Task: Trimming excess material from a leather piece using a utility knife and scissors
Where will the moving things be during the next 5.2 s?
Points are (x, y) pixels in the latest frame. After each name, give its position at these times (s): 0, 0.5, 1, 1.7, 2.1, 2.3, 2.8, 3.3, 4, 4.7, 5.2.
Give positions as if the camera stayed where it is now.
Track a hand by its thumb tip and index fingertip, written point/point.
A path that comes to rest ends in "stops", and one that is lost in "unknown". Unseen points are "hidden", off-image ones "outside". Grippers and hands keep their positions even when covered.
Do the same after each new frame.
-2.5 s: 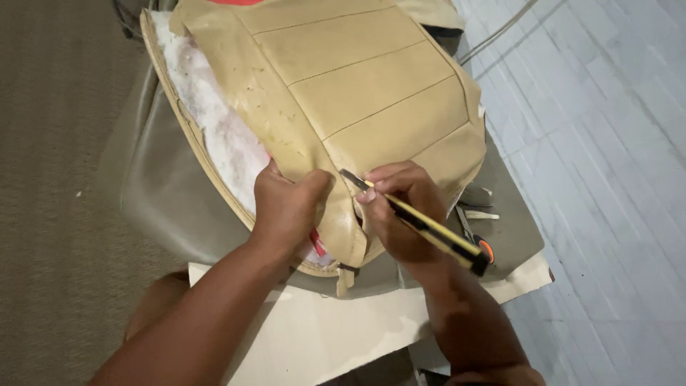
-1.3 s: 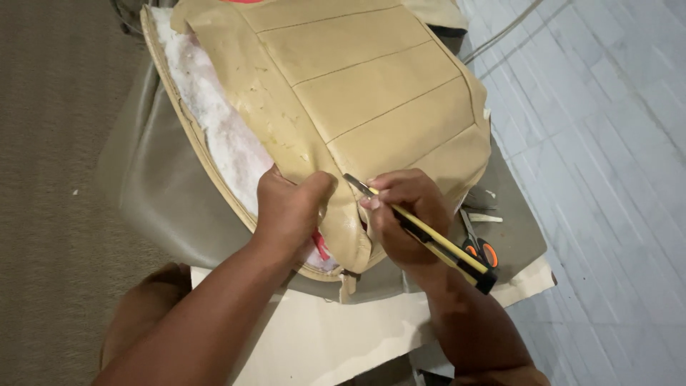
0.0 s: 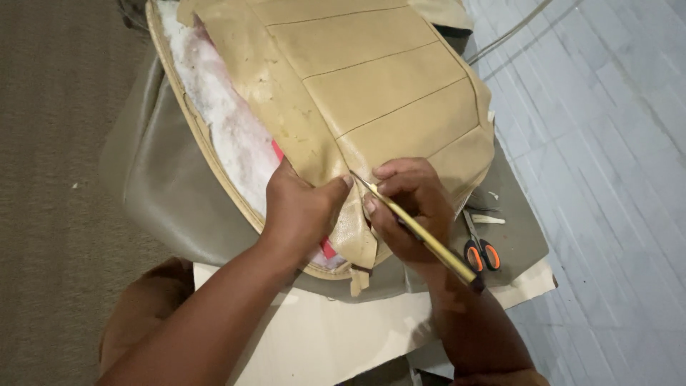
yellow utility knife: (421, 234) (444, 232) (451, 238) (445, 240) (445, 232) (427, 232) (434, 226) (416, 193) (413, 196) (435, 190) (399, 160)
long tan leather strip: (305, 139) (305, 142) (302, 143) (301, 145) (306, 141) (301, 135) (295, 134) (292, 133) (289, 134) (287, 131) (281, 126)
left hand: (343, 182)/(323, 155) (340, 186)/(320, 156) (333, 192)/(316, 159) (334, 188)/(314, 151) (333, 187)/(328, 160) (324, 146)/(318, 145) (323, 150)/(314, 138) (315, 153)/(306, 139) (312, 159)/(305, 145) (305, 144)/(294, 130) (299, 129)/(293, 129)
right hand: (370, 192)/(388, 192) (393, 190)/(399, 192) (400, 191)/(407, 197) (391, 198)/(396, 200) (398, 186)/(408, 189) (380, 187)/(384, 176) (392, 178)/(400, 170) (362, 157)/(369, 152) (361, 158)/(367, 157) (369, 164)/(372, 162) (342, 128)/(348, 126)

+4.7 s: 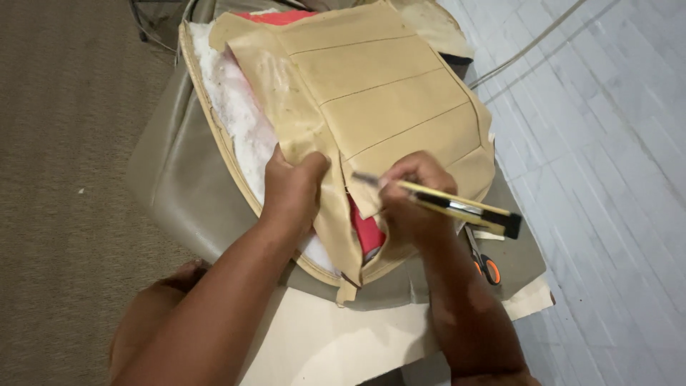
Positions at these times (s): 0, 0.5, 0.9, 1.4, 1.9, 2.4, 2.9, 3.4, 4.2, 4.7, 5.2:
yellow utility knife: (443, 204) (411, 175) (404, 176) (405, 178) (427, 159) (389, 128) (390, 133) (421, 133) (479, 172) (418, 175) (401, 184)
tan leather seat cover: (354, 131) (352, 130) (348, 127) (350, 126) (347, 128) (345, 129) (345, 128) (346, 127) (338, 122) (337, 141) (335, 144)
long tan leather strip: (308, 145) (303, 139) (302, 140) (302, 137) (315, 150) (316, 150) (317, 152) (316, 151) (326, 171) (327, 196) (326, 205)
left hand: (325, 157)/(313, 143) (320, 143)/(314, 143) (320, 144)/(314, 142) (315, 149)/(309, 142) (302, 112)/(288, 103) (292, 119)/(283, 105) (291, 119)/(283, 107) (294, 120)/(283, 110) (348, 180)/(338, 177) (310, 172)/(304, 167) (306, 190)/(303, 182)
right hand: (382, 178)/(385, 176) (360, 144)/(366, 142) (355, 145)/(361, 143) (357, 153)/(359, 151) (369, 139)/(374, 133) (337, 109)/(340, 103) (337, 122)/(341, 118) (363, 119)/(366, 113) (447, 134)/(443, 132) (362, 171)/(368, 151) (347, 181)/(347, 166)

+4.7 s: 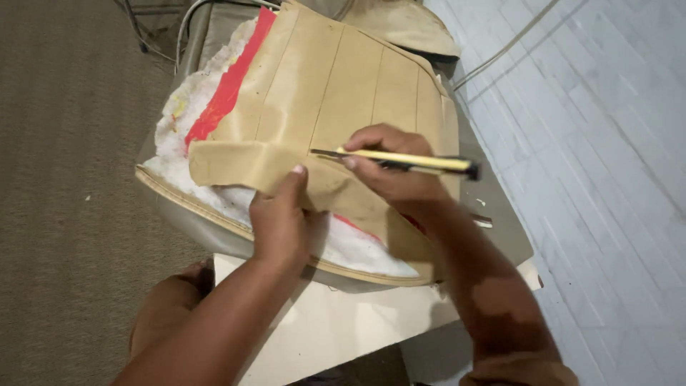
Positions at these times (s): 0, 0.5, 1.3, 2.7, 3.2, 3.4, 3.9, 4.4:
yellow utility knife: (399, 161) (386, 170) (389, 173) (428, 176) (399, 170) (371, 157) (356, 164) (425, 161)
long tan leather strip: (319, 184) (318, 193) (322, 196) (327, 201) (319, 190) (313, 191) (317, 200) (316, 224)
left hand: (302, 162)/(297, 159) (300, 179)/(298, 173) (311, 184)/(296, 174) (299, 197)/(296, 188) (272, 154)/(268, 151) (276, 161)/(266, 156) (283, 169)/(273, 165) (287, 197)/(284, 192)
right hand: (349, 158)/(354, 141) (336, 169)/(336, 155) (339, 171)/(341, 163) (381, 182)/(376, 176) (350, 167)/(350, 157) (322, 154)/(324, 140) (303, 163)/(303, 157) (371, 171)/(371, 171)

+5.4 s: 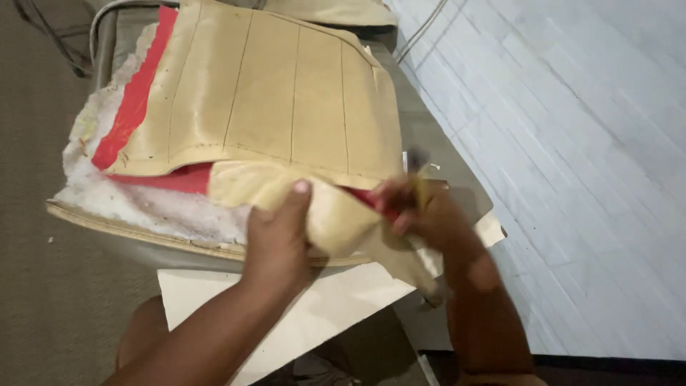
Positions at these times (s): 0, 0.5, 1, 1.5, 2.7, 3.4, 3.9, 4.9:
yellow utility knife: (419, 184) (534, 111) (442, 125) (353, 164) (399, 135) stops
tan leather seat cover: (252, 123) (252, 123) (259, 120) (242, 101) (240, 99) (230, 96) stops
long tan leather strip: (334, 217) (459, 177) (433, 210) (437, 180) (434, 196) (352, 184) (302, 181) (318, 212)
black and orange scissors: (419, 200) (419, 200) (419, 200) (419, 200) (419, 200) (419, 200) (423, 210) (337, 153)
left hand: (308, 187)/(307, 184) (381, 223)/(385, 179) (345, 248)/(344, 225) (225, 153)/(217, 143) (232, 189)/(229, 153) (330, 196)/(329, 198) (295, 228)/(289, 220) (296, 138)/(303, 140)
right hand: (386, 220)/(381, 187) (471, 124)/(495, 121) (423, 135)/(422, 146) (340, 184)/(352, 175) (435, 164)/(454, 153) (391, 141)/(390, 110) (419, 220)/(431, 221) (327, 176)/(342, 145)

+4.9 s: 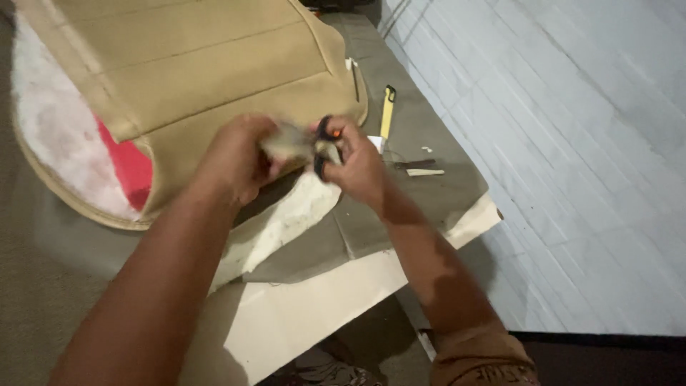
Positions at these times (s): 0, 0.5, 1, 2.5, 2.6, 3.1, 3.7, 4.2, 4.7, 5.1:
long tan leather strip: (300, 209) (294, 194) (247, 195) (266, 211) (266, 212) (260, 210) (265, 211) (266, 212) (271, 211) (268, 205)
black and orange scissors: (317, 144) (329, 105) (332, 153) (308, 164) (307, 162) (313, 158) (314, 164) (311, 165) (322, 147) (341, 142)
left hand: (273, 128)/(282, 129) (279, 124)/(281, 127) (259, 113)/(255, 107) (289, 157)/(281, 154) (289, 157)/(283, 152) (276, 125)/(282, 139) (278, 133)/(281, 148) (282, 143)/(287, 156) (291, 141)/(294, 152) (289, 155)/(287, 161)
right hand: (311, 167)/(325, 133) (305, 138)/(320, 117) (338, 203)/(346, 182) (310, 209)/(322, 191) (309, 203)/(321, 190) (313, 200)/(325, 192) (314, 205)/(330, 198) (312, 205)/(322, 195) (304, 183)/(324, 184) (315, 168)/(329, 172)

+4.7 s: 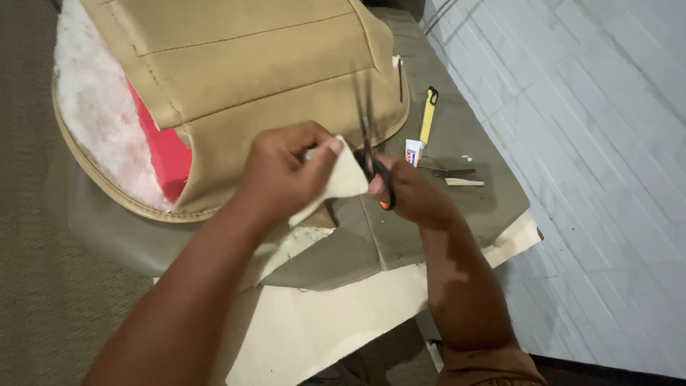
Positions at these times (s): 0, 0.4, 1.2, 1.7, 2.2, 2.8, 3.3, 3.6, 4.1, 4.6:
long tan leather strip: (311, 218) (308, 212) (292, 209) (291, 212) (294, 215) (297, 217) (299, 218) (299, 217) (301, 218) (304, 219)
black and orange scissors: (369, 150) (387, 146) (364, 177) (352, 176) (346, 176) (349, 182) (346, 178) (341, 174) (341, 177) (341, 171)
left hand: (334, 141)/(336, 153) (331, 157)/(328, 163) (294, 127)/(295, 127) (296, 133)/(296, 140) (312, 148)/(306, 156) (319, 154)/(312, 161) (326, 159)/(316, 164) (331, 165)/(319, 170) (334, 171)/(319, 175) (344, 155)/(341, 158)
right hand: (343, 188)/(362, 189) (352, 171)/(366, 176) (356, 220)/(366, 210) (352, 220)/(365, 209) (343, 222)/(357, 212) (350, 233)/(357, 215) (341, 225)/(354, 211) (338, 217)/(348, 209) (339, 216)/(352, 211) (336, 214)/(346, 215)

